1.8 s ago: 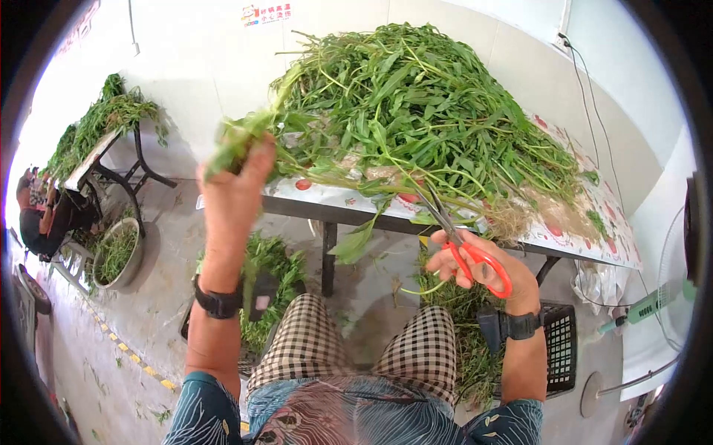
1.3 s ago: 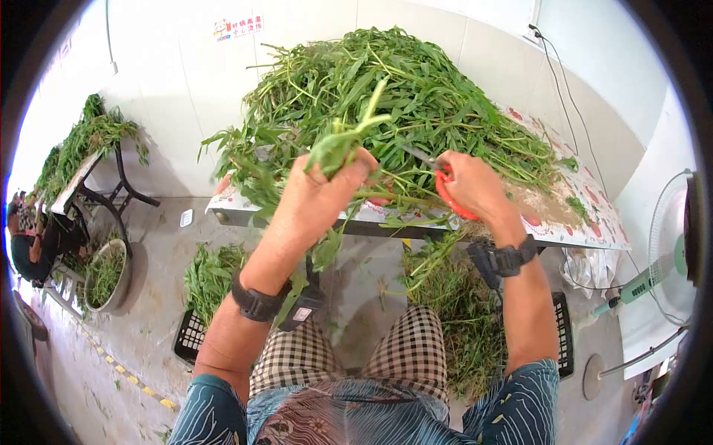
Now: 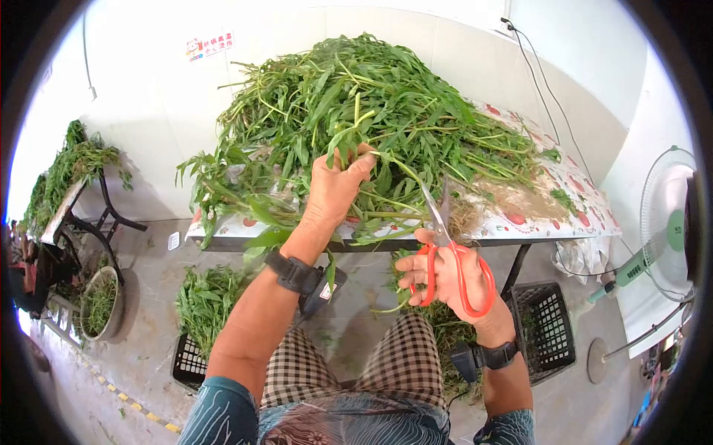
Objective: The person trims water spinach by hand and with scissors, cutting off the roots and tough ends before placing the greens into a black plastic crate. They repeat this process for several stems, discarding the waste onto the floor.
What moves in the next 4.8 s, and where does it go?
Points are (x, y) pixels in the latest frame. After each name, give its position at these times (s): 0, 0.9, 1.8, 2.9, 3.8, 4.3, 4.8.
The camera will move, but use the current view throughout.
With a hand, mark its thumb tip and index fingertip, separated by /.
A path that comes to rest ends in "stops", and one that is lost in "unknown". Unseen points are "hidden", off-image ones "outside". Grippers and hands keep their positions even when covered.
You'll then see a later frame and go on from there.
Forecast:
red-handled scissors: (446, 250) (446, 230) (413, 197) (399, 251) (404, 237) (432, 222) (409, 203)
bunch of trimmed water spinach: (345, 147) (337, 148) (282, 146) (337, 202) (121, 161) (212, 201) (241, 198)
branching water spinach plant with roots: (373, 216) (373, 216) (373, 216) (373, 216) (373, 216) (344, 221) (345, 200)
left hand: (371, 159)/(369, 154) (363, 155)/(358, 145) (310, 165)/(320, 156) (341, 199)/(344, 182) (140, 158)/(142, 143) (222, 206)/(220, 208) (254, 210)/(266, 201)
right hand: (473, 245)/(417, 238) (458, 212)/(421, 219) (406, 203)/(410, 174) (406, 234)/(370, 244) (412, 222)/(378, 235) (407, 231)/(416, 202) (414, 211)/(409, 187)

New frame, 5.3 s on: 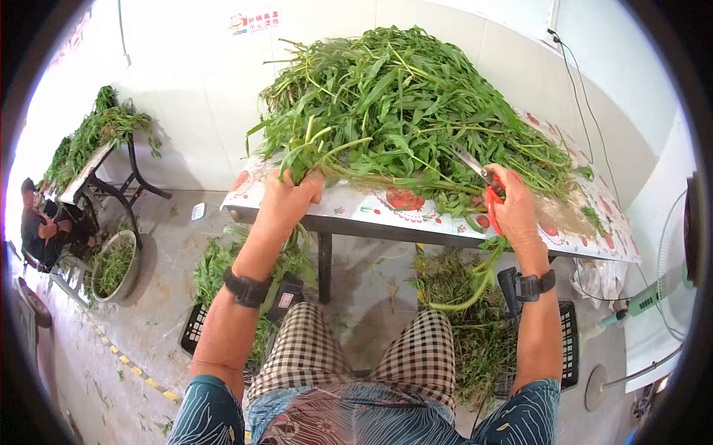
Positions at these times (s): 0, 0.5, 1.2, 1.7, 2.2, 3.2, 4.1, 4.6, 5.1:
red-handled scissors: (489, 189) (500, 190) (471, 193) (518, 196) (463, 262) (450, 267) (432, 261) (416, 245) (424, 246)
bunch of trimmed water spinach: (299, 161) (302, 176) (358, 215) (350, 190) (336, 182) (321, 174) (317, 177) (333, 193) (334, 194)
branching water spinach plant with roots: (407, 184) (404, 159) (404, 190) (410, 192) (423, 199) (417, 208) (416, 205) (422, 207) (426, 209)
left hand: (319, 171)/(324, 172) (327, 181)/(333, 171) (356, 210)/(375, 196) (360, 192)/(357, 183) (360, 188)/(364, 186) (357, 175)/(358, 181) (348, 180)/(352, 185) (361, 201)/(364, 204) (367, 210)/(364, 200)
right hand: (489, 194)/(488, 170) (487, 189)/(486, 165) (467, 198)/(465, 176) (550, 192)/(492, 169) (473, 260)/(442, 264) (457, 272)/(432, 269) (435, 259)/(415, 266) (412, 248)/(394, 240) (422, 253)/(402, 246)

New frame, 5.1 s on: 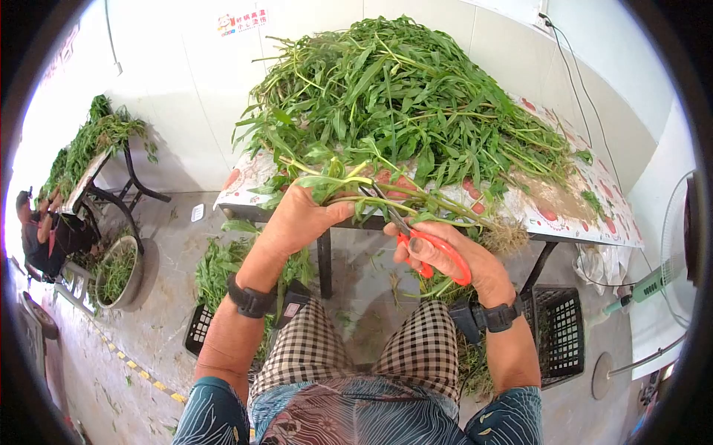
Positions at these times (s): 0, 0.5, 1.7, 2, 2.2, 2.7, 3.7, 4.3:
red-handled scissors: (414, 236) (421, 242) (477, 221) (482, 213) (487, 206) (453, 194) (468, 152) (457, 150)
bunch of trimmed water spinach: (321, 187) (333, 194) (332, 197) (337, 230) (338, 222) (340, 217) (338, 181) (347, 174)
branching water spinach plant with roots: (414, 197) (416, 196) (401, 185) (384, 182) (388, 186) (383, 177) (395, 118) (396, 153)
left hand: (355, 201)/(352, 191) (343, 194)/(339, 190) (339, 189)/(334, 181) (328, 221)/(341, 204) (331, 215)/(343, 200) (336, 216)/(345, 200) (340, 180)/(354, 144) (350, 172)/(363, 154)
right hand: (412, 243)/(394, 236) (416, 246)/(398, 239) (460, 234)/(467, 203) (477, 218)/(485, 190) (471, 216)/(476, 192) (454, 199)/(447, 176) (455, 163)/(447, 149) (457, 168)/(446, 154)

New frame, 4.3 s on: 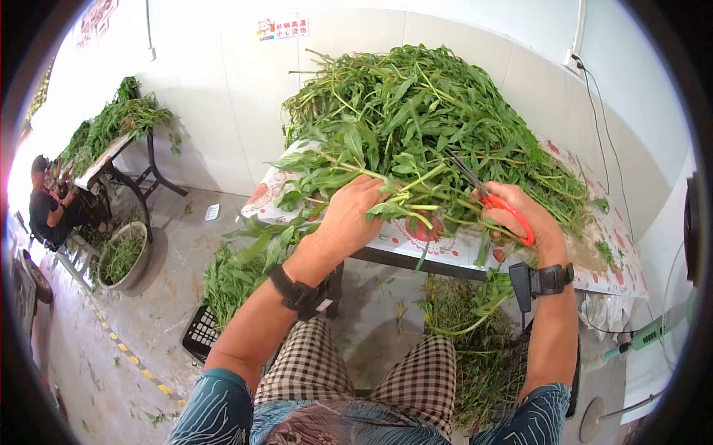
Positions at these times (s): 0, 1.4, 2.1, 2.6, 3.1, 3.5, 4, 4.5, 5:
red-handled scissors: (488, 198) (456, 275) (438, 255) (438, 252) (438, 252) (438, 262) (475, 263) (579, 239) (487, 260)
bunch of trimmed water spinach: (379, 209) (366, 179) (357, 171) (357, 172) (368, 173) (350, 166) (341, 169) (351, 221) (363, 224)
branching water spinach plant with roots: (429, 195) (422, 202) (412, 197) (411, 194) (417, 196) (415, 205) (423, 212) (423, 214) (392, 186)
left hand: (382, 208)/(397, 192) (372, 194)/(376, 179) (369, 184)/(374, 176) (373, 184)/(380, 176) (381, 197)/(377, 184) (367, 186)/(370, 173) (362, 178)/(363, 168) (376, 205)/(387, 191) (388, 210)/(401, 202)
right hand: (486, 216)/(476, 200) (456, 261)/(442, 285) (425, 257)/(427, 262) (427, 252)/(425, 258) (424, 255)/(429, 263) (422, 272)/(430, 271) (455, 276)/(476, 247) (561, 227)/(576, 213) (475, 274)/(488, 241)

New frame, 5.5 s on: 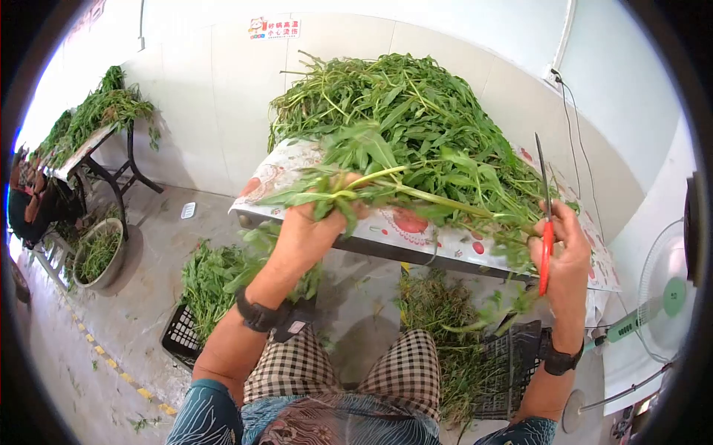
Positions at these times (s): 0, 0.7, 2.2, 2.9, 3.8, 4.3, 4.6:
red-handled scissors: (547, 222) (517, 183) (444, 246) (451, 249) (508, 274) (426, 273) (478, 259)
bunch of trimmed water spinach: (317, 204) (286, 205) (341, 196) (349, 193) (302, 265) (363, 333) (242, 300)
branching water spinach plant with roots: (446, 202) (427, 171) (447, 206) (457, 218) (470, 234) (470, 234) hidden
left hand: (352, 206)/(360, 181) (315, 206)/(318, 201) (361, 194)/(370, 180) (358, 199)/(372, 183) (339, 245)/(353, 255) (373, 318)/(378, 308) (209, 253)/(221, 252)
right hand: (537, 240)/(548, 204) (508, 187)/(519, 165) (442, 243)/(429, 248) (441, 245)/(430, 255) (480, 274)/(494, 246) (402, 275)/(409, 250) (470, 240)/(467, 229)

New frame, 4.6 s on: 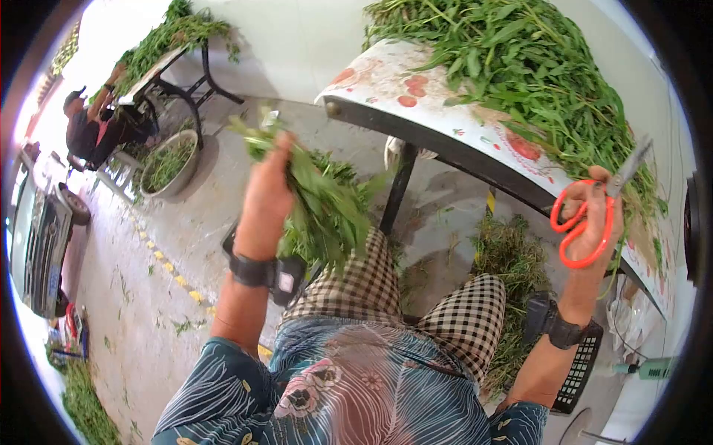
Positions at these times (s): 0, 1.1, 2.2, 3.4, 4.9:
red-handled scissors: (596, 209) (607, 207) (605, 214) (611, 219) (651, 247)
bunch of trimmed water spinach: (315, 198) (249, 246) (274, 172) (284, 184) hidden
left hand: (282, 140)/(298, 141) (223, 224)/(233, 225) (248, 188)/(260, 185) (286, 200)/(280, 200) (448, 142)/(444, 137)
right hand: (593, 182)/(589, 169) (607, 181)/(598, 167) (607, 191)/(603, 176) (610, 192)/(608, 187) (664, 256)/(644, 224)

